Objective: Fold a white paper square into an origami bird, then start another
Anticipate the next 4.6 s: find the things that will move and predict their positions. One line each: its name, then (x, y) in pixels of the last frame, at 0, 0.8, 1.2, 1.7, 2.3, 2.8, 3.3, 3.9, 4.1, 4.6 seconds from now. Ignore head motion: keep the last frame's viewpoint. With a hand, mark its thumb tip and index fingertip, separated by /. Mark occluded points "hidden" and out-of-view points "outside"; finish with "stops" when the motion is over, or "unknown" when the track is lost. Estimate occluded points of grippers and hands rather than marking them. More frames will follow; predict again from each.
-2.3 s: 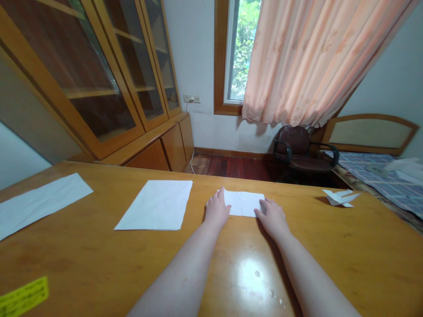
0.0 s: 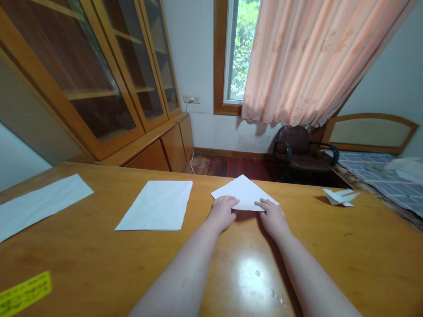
left hand: (234, 213)/(240, 202) (228, 203)/(229, 201) (223, 202)/(223, 195) (223, 199)/(219, 187) (220, 202)/(220, 190) (242, 218)/(244, 205) (240, 215)/(239, 200) unknown
right hand: (263, 212)/(255, 203) (265, 209)/(262, 204) (264, 204)/(263, 206) (264, 205)/(268, 200) (266, 207)/(271, 201) (265, 206)/(270, 202) (266, 205)/(271, 196) (256, 209)/(256, 200) unknown

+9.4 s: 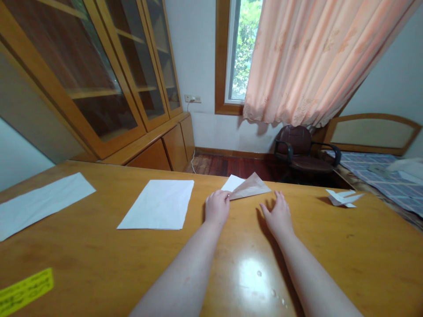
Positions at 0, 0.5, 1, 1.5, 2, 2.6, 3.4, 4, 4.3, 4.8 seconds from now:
left hand: (227, 198)/(232, 195) (236, 210)/(243, 206) (233, 205)/(237, 205) (234, 206)/(241, 202) (227, 201)/(228, 190) (228, 199)/(229, 197) stops
right hand: (264, 203)/(277, 192) (264, 204)/(279, 189) (266, 204)/(265, 195) (260, 208)/(257, 207) (262, 207)/(261, 210) stops

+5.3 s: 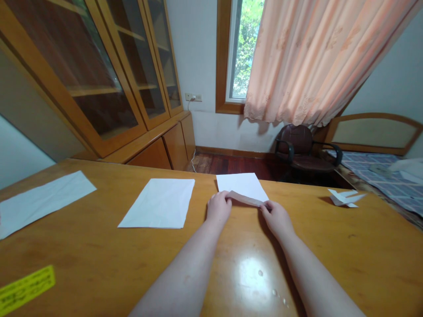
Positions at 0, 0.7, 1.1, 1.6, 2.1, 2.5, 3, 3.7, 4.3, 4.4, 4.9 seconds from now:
white paper square: (242, 189) (241, 190) (242, 189) (246, 190) (249, 190) (249, 194) (246, 201) (244, 202) (241, 200) stops
left hand: (228, 199)/(231, 197) (229, 194)/(229, 192) (229, 194)/(228, 190) (228, 193)/(229, 190) (223, 193)/(226, 189) (226, 193)/(225, 188) (224, 195)/(222, 191) (244, 217)/(249, 203) (239, 210)/(238, 196) (238, 210)/(238, 197) (231, 204)/(227, 192)
right hand: (262, 205)/(262, 210) (265, 202)/(264, 209) (269, 200)/(267, 207) (272, 200)/(269, 205) (274, 199)/(271, 204) (274, 199)/(271, 203) (270, 202)/(270, 208) (268, 204)/(269, 208) (268, 205)/(269, 202) (265, 205)/(265, 200) (248, 220)/(243, 206)

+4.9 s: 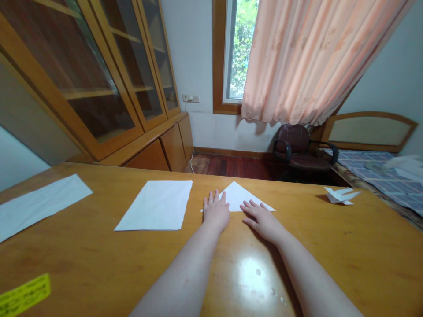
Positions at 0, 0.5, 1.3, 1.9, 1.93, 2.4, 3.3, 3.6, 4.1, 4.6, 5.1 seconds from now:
white paper square: (236, 198) (242, 195) (242, 195) (242, 195) (242, 195) (243, 193) stops
left hand: (228, 204)/(225, 192) (242, 213)/(245, 202) (230, 203)/(218, 192) (227, 203)/(220, 192) (227, 203)/(220, 192) (225, 203)/(220, 190) (225, 201)/(223, 194) stops
right hand: (244, 220)/(240, 206) (248, 213)/(250, 200) (258, 207)/(268, 198) (258, 207)/(264, 199) (258, 207)/(264, 198) (259, 207)/(262, 197) (260, 205)/(260, 204) (259, 203)/(260, 206) (259, 203)/(260, 206) (259, 203)/(260, 206) (256, 203)/(263, 209)

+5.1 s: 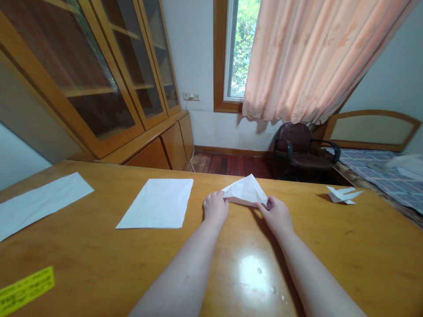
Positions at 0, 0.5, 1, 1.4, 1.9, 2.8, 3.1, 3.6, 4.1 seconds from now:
white paper square: (246, 191) (244, 192) (242, 190) (241, 192) (242, 200) (244, 199) (245, 199) (242, 204) (242, 204)
right hand: (257, 202)/(265, 208) (259, 204)/(262, 210) (262, 207)/(254, 203) (257, 204)/(251, 208) (252, 212)/(250, 204) (252, 208)/(253, 201) (254, 207)/(254, 202) (257, 205)/(255, 209) (257, 205)/(255, 208)

